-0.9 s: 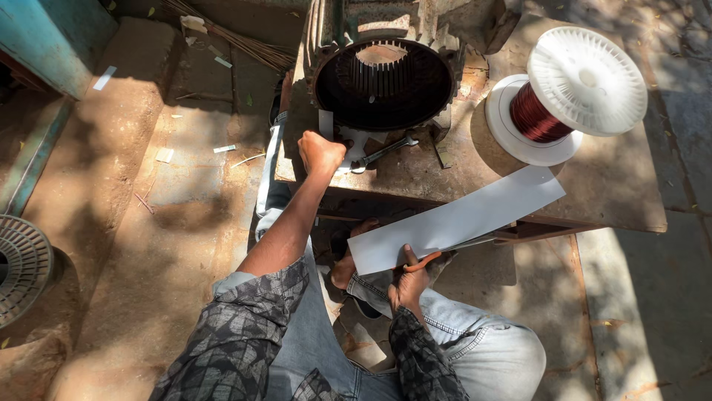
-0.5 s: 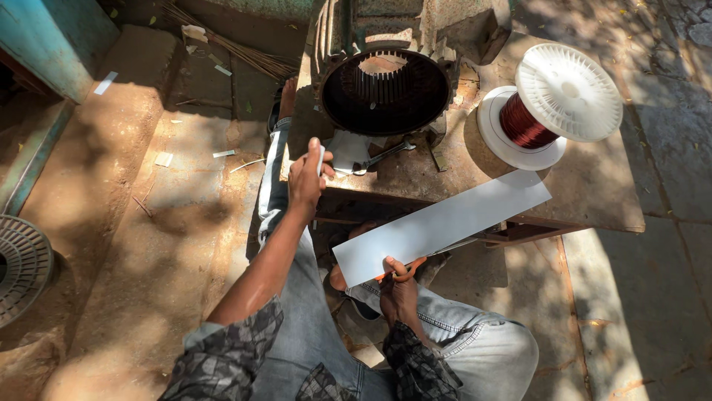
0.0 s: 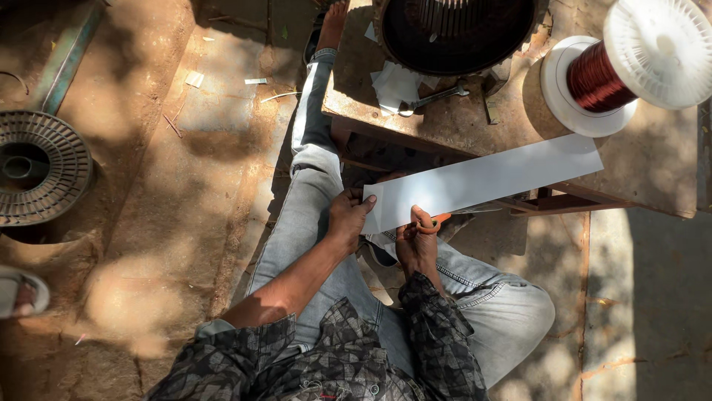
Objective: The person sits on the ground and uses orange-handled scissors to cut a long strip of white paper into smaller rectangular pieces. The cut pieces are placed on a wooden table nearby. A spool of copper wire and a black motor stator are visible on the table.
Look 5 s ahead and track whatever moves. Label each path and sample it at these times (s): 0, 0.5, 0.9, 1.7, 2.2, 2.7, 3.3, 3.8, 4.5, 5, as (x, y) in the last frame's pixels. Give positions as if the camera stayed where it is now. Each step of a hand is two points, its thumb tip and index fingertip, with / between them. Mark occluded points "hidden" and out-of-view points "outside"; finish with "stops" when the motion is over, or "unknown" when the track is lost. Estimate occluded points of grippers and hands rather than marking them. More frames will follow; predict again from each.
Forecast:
orange-handled scissors: (447, 216) (436, 212) (459, 207) (534, 126) (546, 128) (535, 128) stops
long white paper strip: (483, 183) (478, 184) (465, 161) (443, 170) (434, 159) (423, 161) (421, 164) (417, 177) (417, 168) (417, 171)
small white paper piece: (372, 211) (368, 202) (356, 193) (344, 193) (342, 188) (333, 192) (334, 187) (331, 199) (323, 200) (326, 201)
left hand: (376, 196)/(371, 193) (372, 188)/(373, 192) (358, 178)/(357, 180) (346, 180)/(342, 181) (341, 173)/(336, 180) (332, 175)/(329, 175) (335, 168)/(331, 167) (334, 182)/(329, 181) (326, 186)/(322, 186) (329, 188)/(325, 188)
right hand: (416, 207)/(418, 201) (406, 199)/(404, 201) (436, 194)/(428, 194) (519, 137)/(546, 134) (527, 144)/(555, 145) (523, 148)/(552, 140) (520, 151)/(555, 145) (520, 151)/(553, 140) stops

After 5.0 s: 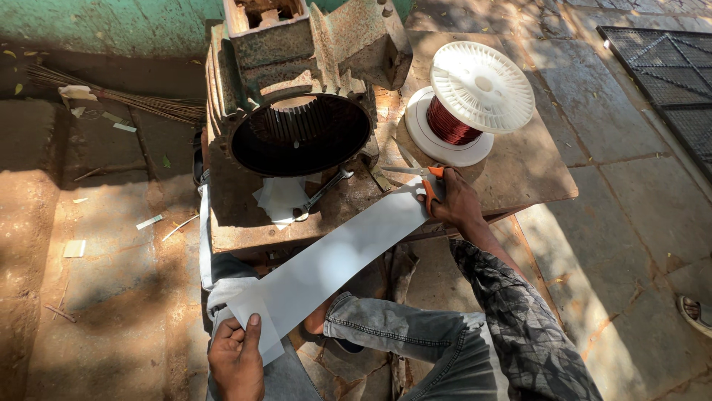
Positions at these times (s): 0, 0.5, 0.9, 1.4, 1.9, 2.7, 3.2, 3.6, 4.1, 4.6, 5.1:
orange-handled scissors: (423, 173) (398, 266) (322, 282) (316, 279) (315, 277) (312, 279) (313, 279) (343, 350) (309, 332) stops
long white paper strip: (336, 257) (362, 218) (354, 227) (354, 229) (355, 227) (354, 228) (354, 229) (356, 227) (353, 228) stops
small white paper piece: (258, 332) (268, 291) (268, 293) (269, 294) (270, 293) (268, 293) (267, 293) (269, 290) (266, 296) stops
left hand: (256, 318)/(253, 317) (265, 281)/(264, 284) (261, 280)/(264, 280) (265, 285)/(264, 285) (264, 289)/(263, 286) (262, 289)/(262, 287) (263, 289)/(262, 288) (262, 286)/(262, 287) (261, 292)/(261, 291) stops
right hand: (418, 194)/(439, 176) (364, 271)/(369, 272) (285, 304)/(295, 300) (286, 306)/(294, 304) (286, 307)/(294, 304) (284, 306)/(293, 305) (291, 307)/(294, 304) (349, 369)/(354, 387) (310, 359)/(330, 372) stops

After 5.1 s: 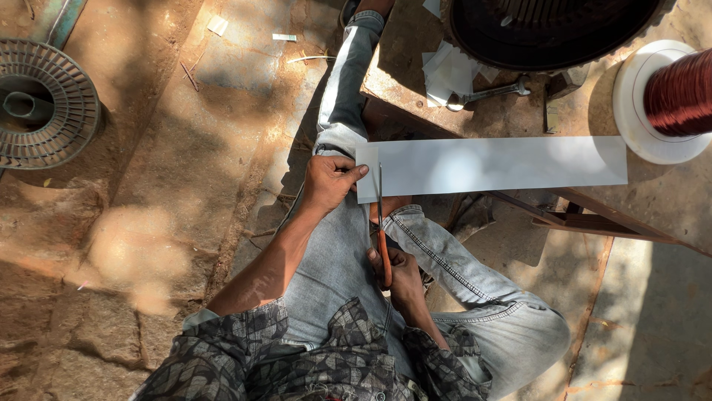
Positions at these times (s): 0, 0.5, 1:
small white paper piece: (367, 176) (367, 177) (324, 154)
left hand: (364, 168)/(363, 170) (365, 168)/(363, 170) (353, 158)/(338, 165)

